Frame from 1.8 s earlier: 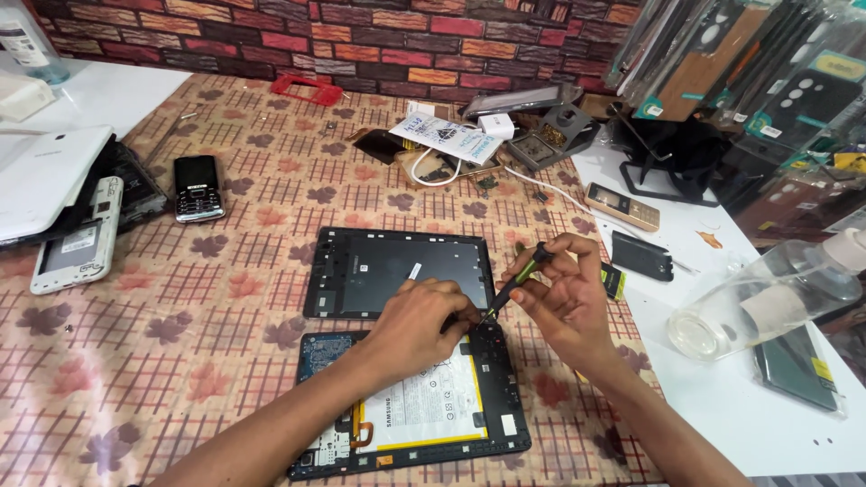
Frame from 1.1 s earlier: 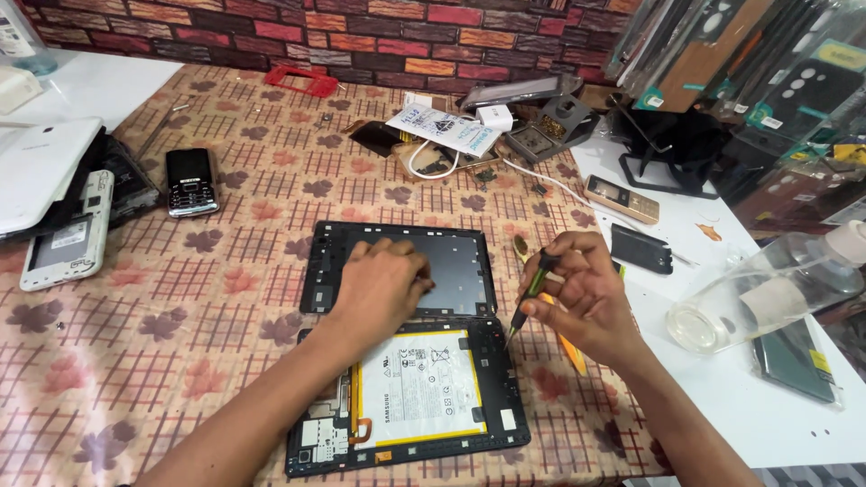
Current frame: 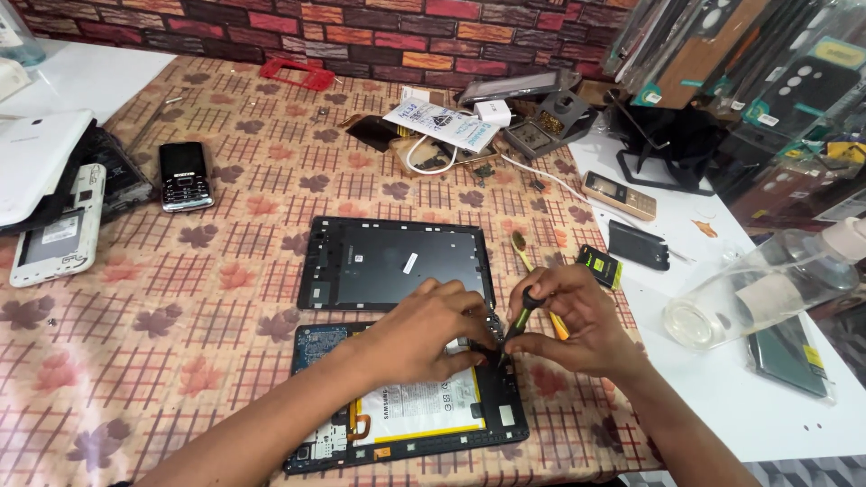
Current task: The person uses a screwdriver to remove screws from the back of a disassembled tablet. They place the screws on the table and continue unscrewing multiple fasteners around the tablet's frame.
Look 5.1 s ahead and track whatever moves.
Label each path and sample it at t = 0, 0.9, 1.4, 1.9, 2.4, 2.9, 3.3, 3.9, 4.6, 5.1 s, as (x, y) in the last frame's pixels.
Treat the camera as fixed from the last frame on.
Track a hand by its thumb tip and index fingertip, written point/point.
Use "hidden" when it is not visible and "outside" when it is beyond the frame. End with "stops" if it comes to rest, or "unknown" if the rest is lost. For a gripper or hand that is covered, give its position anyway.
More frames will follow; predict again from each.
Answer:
black and green precision screwdriver: (518, 323) (514, 337) (524, 332) (514, 321) (525, 309) (509, 331) (507, 334) (506, 342) (505, 345) (509, 350)
left hand: (478, 372)/(488, 354) (482, 382)/(482, 360) (481, 383)/(492, 367) (483, 379)/(489, 362) (490, 375)/(486, 365) (427, 287)/(433, 285) (401, 276)/(431, 260) (460, 387)/(475, 376) (462, 385)/(473, 375) (464, 392)/(475, 381)
right hand: (519, 345)/(538, 293) (518, 360)/(524, 312) (536, 337)/(537, 301) (529, 337)/(531, 285) (534, 324)/(552, 266) (509, 352)/(524, 289) (507, 357)/(521, 296) (509, 365)/(524, 306) (503, 374)/(523, 314) (517, 355)/(530, 321)

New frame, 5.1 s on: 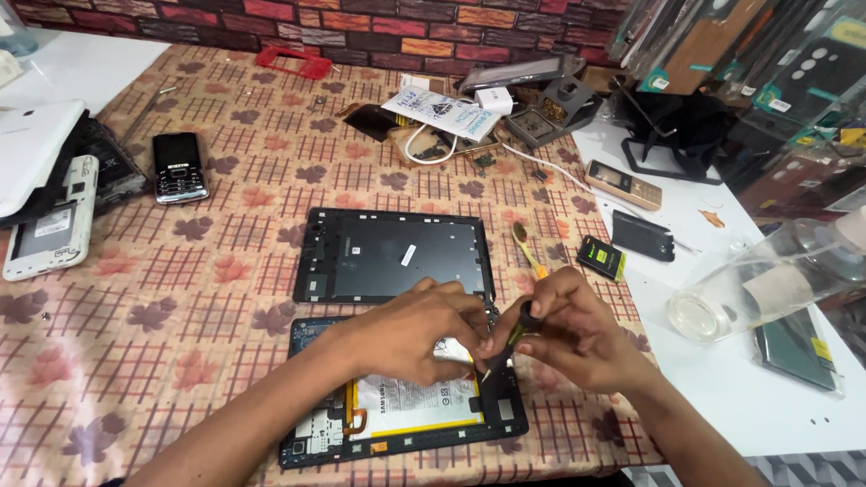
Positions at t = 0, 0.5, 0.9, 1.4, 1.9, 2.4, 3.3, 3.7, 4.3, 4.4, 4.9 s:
black and green precision screwdriver: (507, 344) (508, 352) (506, 344) (506, 337) (537, 313) (509, 373) (499, 388) (521, 397) (528, 389) stops
left hand: (463, 387)/(473, 375) (464, 388)/(475, 380) (467, 384)/(472, 373) (463, 393)/(471, 378) (482, 392)/(480, 379) (453, 319)/(446, 307) (456, 325)/(466, 298) (467, 412)/(484, 395) (465, 423)/(481, 410) (462, 427)/(479, 414) (455, 418)/(479, 421)
right hand: (516, 349)/(529, 315) (516, 367)/(528, 324) (503, 372)/(514, 315) (517, 354)/(522, 303) (542, 327)/(570, 271) (522, 382)/(528, 327) (505, 417)/(508, 368) (542, 436)/(555, 385) (529, 407)/(553, 377) (540, 415)/(553, 382) (534, 409)/(554, 365)

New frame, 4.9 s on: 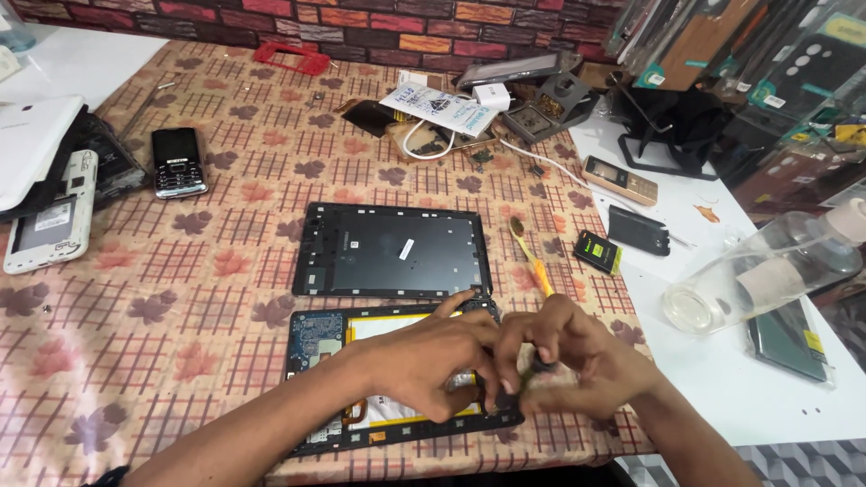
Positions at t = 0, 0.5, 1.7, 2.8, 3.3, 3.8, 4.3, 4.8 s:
black and green precision screwdriver: (524, 377) (519, 374) (594, 303) (528, 386) (547, 398) (552, 387) (538, 387) (527, 375)
left hand: (455, 409)/(479, 412) (460, 425)/(475, 410) (449, 292)/(446, 284) (476, 422)/(502, 404) (474, 422)/(499, 406) (474, 424)/(499, 408) (476, 407)/(489, 397) (495, 420)/(513, 407)
right hand: (534, 399)/(554, 355) (529, 391)/(542, 355) (604, 314)/(638, 245) (545, 401)/(551, 362) (568, 405)/(574, 396) (574, 405)/(580, 383) (554, 396)/(566, 365) (545, 398)/(556, 350)

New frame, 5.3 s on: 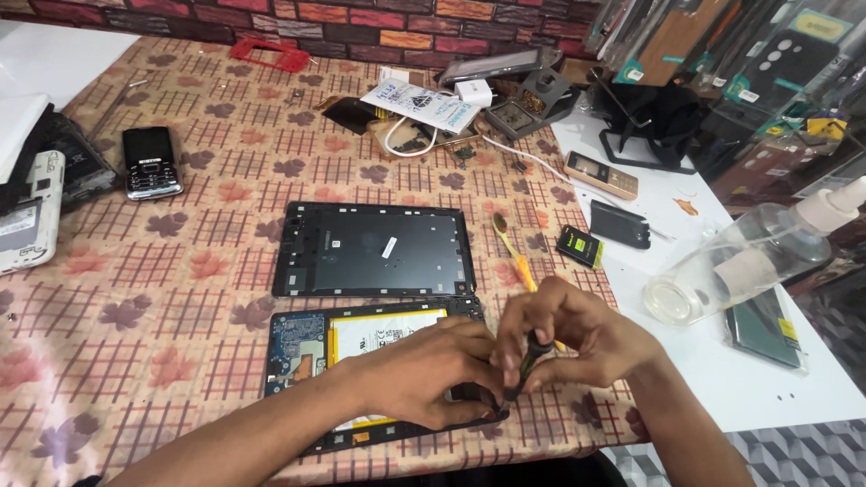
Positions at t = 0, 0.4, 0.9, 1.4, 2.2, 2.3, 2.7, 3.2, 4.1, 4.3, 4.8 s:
black and green precision screwdriver: (525, 365) (537, 348) (527, 269) (517, 274) (510, 285) (508, 286) (501, 287) (507, 278) (508, 268) stops
left hand: (476, 424)/(495, 407) (498, 424)/(492, 403) (415, 249)/(412, 246) (401, 248)/(400, 241) (459, 324)/(463, 323) (456, 315)/(460, 314) (443, 318)/(457, 315) (443, 317)/(453, 307) (437, 304)/(447, 298) (439, 304)/(450, 296) (440, 306)/(457, 300)
right hand: (536, 380)/(551, 340) (554, 359)/(574, 319) (532, 271)/(520, 222) (504, 282)/(484, 242) (515, 277)/(546, 243) (509, 281)/(542, 247) (508, 280)/(543, 251) (516, 270)/(554, 245) (512, 265)/(550, 242) stops

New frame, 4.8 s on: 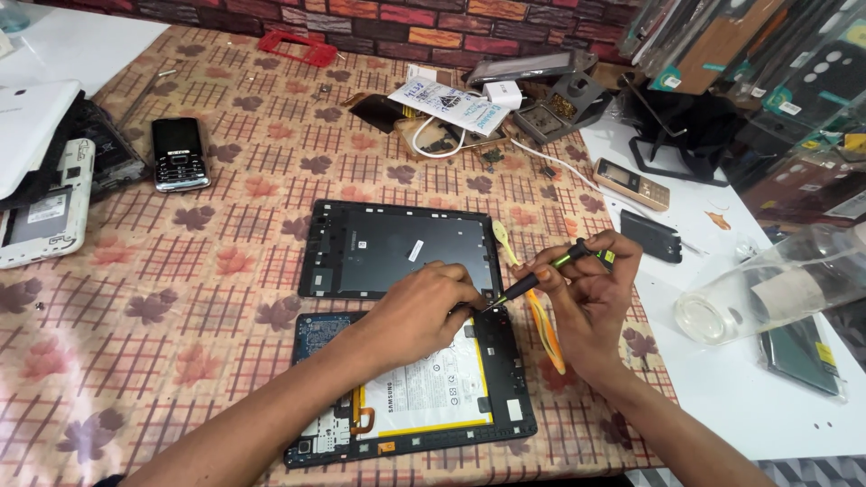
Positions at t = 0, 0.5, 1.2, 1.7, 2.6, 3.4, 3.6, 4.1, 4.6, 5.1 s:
black and green precision screwdriver: (537, 276) (540, 275) (538, 277) (517, 272) (522, 268) (511, 258) (519, 240) (474, 213) stops
left hand: (463, 314)/(479, 308) (461, 313)/(476, 310) (460, 315)/(473, 310) (464, 315)/(466, 314) (459, 312)/(459, 314) (417, 259)/(424, 255) (384, 270)/(395, 256) (386, 271)/(393, 263) stops
right hand: (543, 269)/(585, 250) (545, 269)/(586, 247) (539, 274)/(578, 251) (528, 284)/(552, 249) (505, 270)/(551, 224) (511, 275)/(536, 224) (511, 262)/(547, 202) (469, 230)/(511, 175) stops

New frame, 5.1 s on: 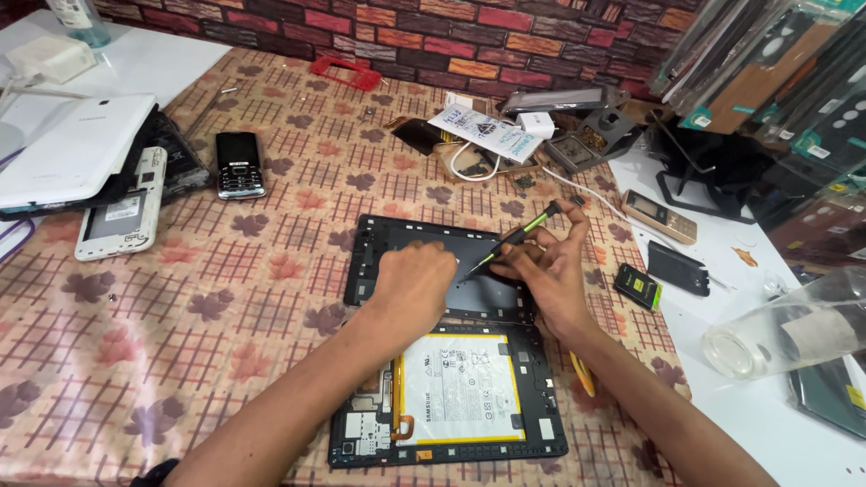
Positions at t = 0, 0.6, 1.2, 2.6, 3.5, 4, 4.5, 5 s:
black and green precision screwdriver: (517, 238) (579, 318) (578, 321) (586, 329) (585, 327) (590, 339) stops
left hand: (427, 288)/(436, 280) (511, 411)/(527, 387) (517, 411)/(523, 385) stops
right hand: (513, 247)/(555, 205) (578, 326)/(610, 271) (571, 333)/(607, 275) (571, 354)/(619, 291) (564, 354)/(617, 292) (564, 362)/(629, 302) stops

